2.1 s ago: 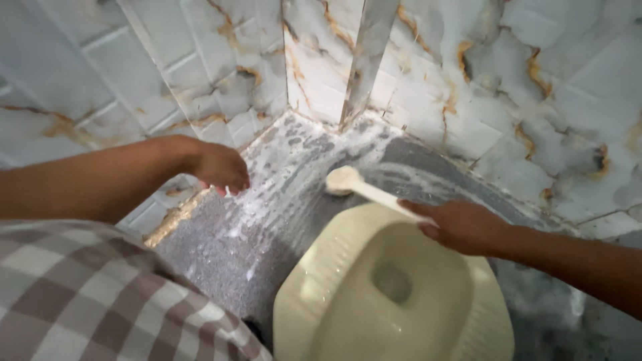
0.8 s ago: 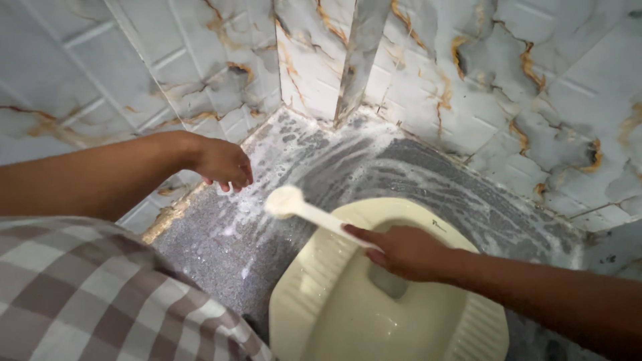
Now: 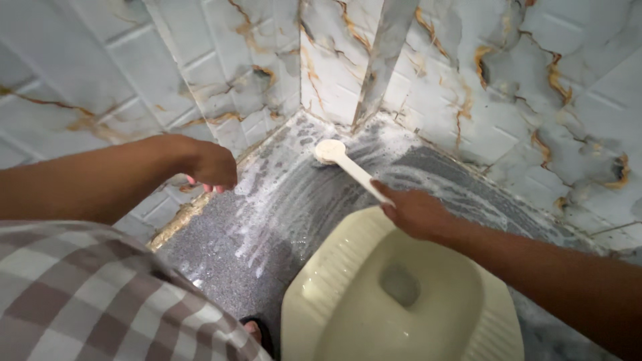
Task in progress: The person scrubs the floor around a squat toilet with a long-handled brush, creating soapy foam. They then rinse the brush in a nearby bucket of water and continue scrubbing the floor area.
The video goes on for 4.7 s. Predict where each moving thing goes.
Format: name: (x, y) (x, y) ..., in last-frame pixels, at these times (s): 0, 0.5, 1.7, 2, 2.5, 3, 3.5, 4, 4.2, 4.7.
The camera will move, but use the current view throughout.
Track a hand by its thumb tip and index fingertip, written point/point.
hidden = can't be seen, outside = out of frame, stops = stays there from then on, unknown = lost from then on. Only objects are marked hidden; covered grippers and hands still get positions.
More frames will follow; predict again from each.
white long-handled scrub brush: (354, 171) (342, 163) (315, 158) (257, 210) (249, 248) (244, 262) (255, 230) (302, 169) (238, 256) (230, 267)
left hand: (229, 185)/(226, 189) (204, 191)/(198, 196) (196, 185)/(187, 190) (201, 186)/(195, 193) (201, 185)/(189, 190) (200, 188)/(187, 192) (206, 187)/(196, 192) stops
right hand: (377, 212)/(369, 183) (362, 208)/(358, 186) (330, 195)/(327, 168) (314, 230)/(300, 208) (312, 266)/(292, 245) (307, 263)/(287, 240) (310, 251)/(294, 226) (331, 216)/(324, 187) (307, 263)/(284, 243) (293, 275)/(275, 250)

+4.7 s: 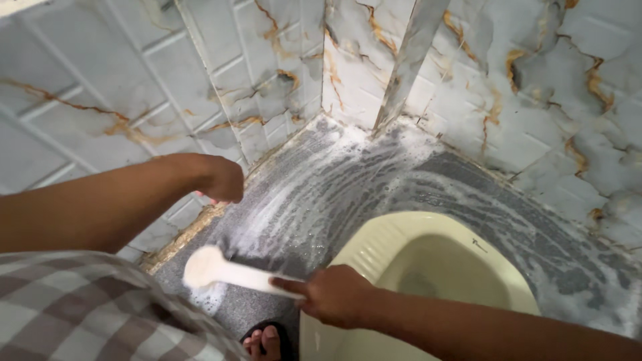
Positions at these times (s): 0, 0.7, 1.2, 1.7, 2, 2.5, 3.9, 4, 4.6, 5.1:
white long-handled scrub brush: (247, 277) (282, 214) (279, 252) (281, 258) (341, 185) (352, 154) (349, 165) (355, 147) (348, 147) (305, 183)
left hand: (232, 197)/(220, 203) (229, 196)/(220, 202) (240, 191)/(230, 198) (246, 192)/(235, 198) (245, 192)/(234, 198) (242, 193)/(232, 201) (255, 197)/(245, 202) (255, 195)/(245, 201) (254, 190)/(244, 194) (257, 185)/(250, 190)
right hand: (309, 289)/(291, 262) (326, 245)/(313, 231) (339, 283)/(315, 255) (343, 271)/(338, 256) (366, 230)/(358, 203) (366, 187)/(359, 164) (379, 195)/(370, 173) (384, 177)/(375, 155) (371, 180)/(367, 155) (331, 210)/(328, 188)

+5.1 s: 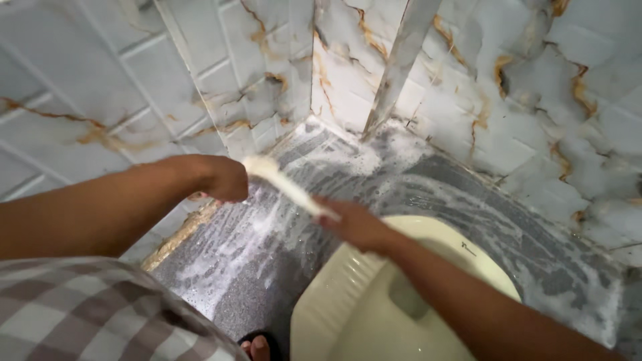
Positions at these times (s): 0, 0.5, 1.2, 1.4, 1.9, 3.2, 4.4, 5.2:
white long-handled scrub brush: (290, 189) (319, 160) (326, 194) (335, 175) (320, 157) (318, 170) (316, 179) (281, 201)
left hand: (240, 192)/(232, 197) (246, 187)/(238, 194) (247, 192)/(241, 199) (244, 194)/(238, 201) (235, 196)/(226, 200) (233, 190)/(227, 197) (234, 179)/(222, 184) (221, 173)/(212, 176)
right hand: (319, 217)/(315, 193) (337, 183)/(333, 180) (351, 233)/(349, 200) (356, 217)/(357, 188) (319, 185)/(323, 169) (323, 208)/(330, 185) (319, 224)/(321, 193) (320, 240)/(310, 207)

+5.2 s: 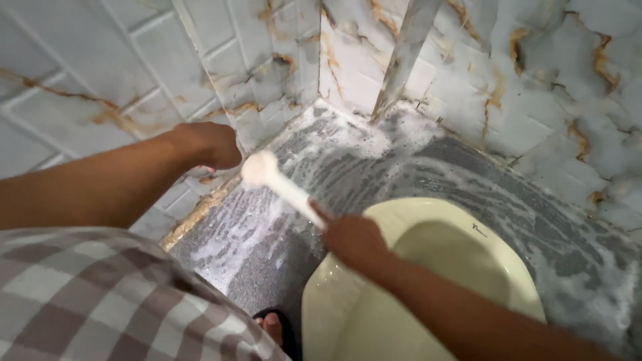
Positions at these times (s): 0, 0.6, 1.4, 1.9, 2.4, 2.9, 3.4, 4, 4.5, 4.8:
white long-handled scrub brush: (288, 192) (313, 186) (323, 182) (337, 138) (299, 198) (309, 166) (272, 210) (320, 268) (315, 236) (339, 210)
left hand: (228, 163)/(219, 167) (231, 161)/(225, 161) (232, 161)/(224, 161) (237, 161)/(229, 164) (237, 158)/(229, 161) (236, 158)/(229, 158) (232, 159)/(222, 164) (234, 157)/(219, 167) (239, 160)/(227, 169) (238, 166)/(229, 172)
right hand: (327, 230)/(316, 197) (346, 217)/(340, 186) (340, 220)/(338, 190) (353, 177)/(350, 151) (333, 228)/(318, 199) (333, 197)/(326, 171) (311, 240)/(298, 211) (378, 302)/(343, 271) (372, 255)/(345, 229) (379, 273)/(360, 240)

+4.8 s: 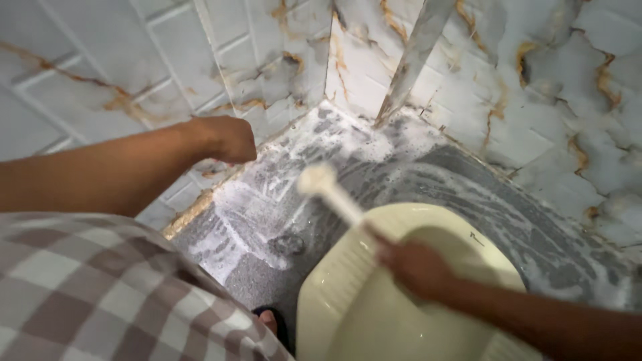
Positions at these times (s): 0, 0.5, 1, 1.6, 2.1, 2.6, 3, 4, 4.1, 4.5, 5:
white long-handled scrub brush: (344, 206) (345, 266) (348, 271) (296, 269) (305, 223) (332, 238) (329, 245) (297, 187) (307, 199) (299, 228) (316, 201)
left hand: (247, 157)/(237, 162) (250, 155)/(235, 162) (254, 154)/(242, 158) (261, 148)/(251, 151) (260, 147)/(248, 152) (258, 147)/(245, 152) (258, 148)/(244, 153) (259, 154)/(249, 160) (257, 154)/(247, 160) (254, 157)/(243, 163) (250, 159)/(239, 165)
right hand: (381, 270)/(363, 237) (415, 296)/(386, 265) (427, 310)/(397, 272) (375, 299)/(343, 271) (372, 271)/(344, 238) (384, 276)/(359, 245) (383, 295)/(359, 255) (337, 224)/(319, 194) (357, 229)/(341, 204) (350, 261)/(336, 230) (347, 247)/(340, 214)

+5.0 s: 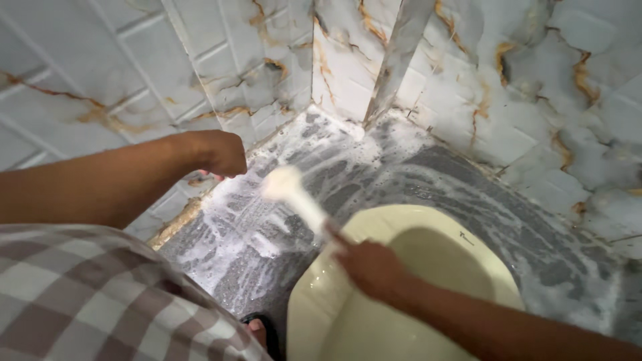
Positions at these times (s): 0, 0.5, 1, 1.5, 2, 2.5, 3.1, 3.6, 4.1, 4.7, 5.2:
white long-handled scrub brush: (308, 209) (332, 178) (345, 148) (330, 156) (284, 209) (326, 213) (391, 178) (333, 169) (402, 186) (407, 203) (443, 313)
left hand: (240, 169)/(229, 175) (234, 171)/(225, 175) (218, 178)/(213, 185) (216, 181)/(213, 186) (228, 182)/(221, 187) (249, 178)/(238, 183) (259, 177)/(250, 183) (265, 174)/(254, 180) (265, 166)/(256, 171) (296, 201)/(302, 204) (240, 336)/(265, 296)
right hand: (340, 254)/(333, 221) (344, 225)/(341, 192) (355, 187)/(359, 170) (346, 194)/(345, 170) (330, 237)/(316, 218) (378, 250)/(365, 221) (412, 226)/(408, 195) (363, 204)/(355, 180) (441, 222)/(427, 193) (448, 251)/(434, 208) outside/(459, 317)

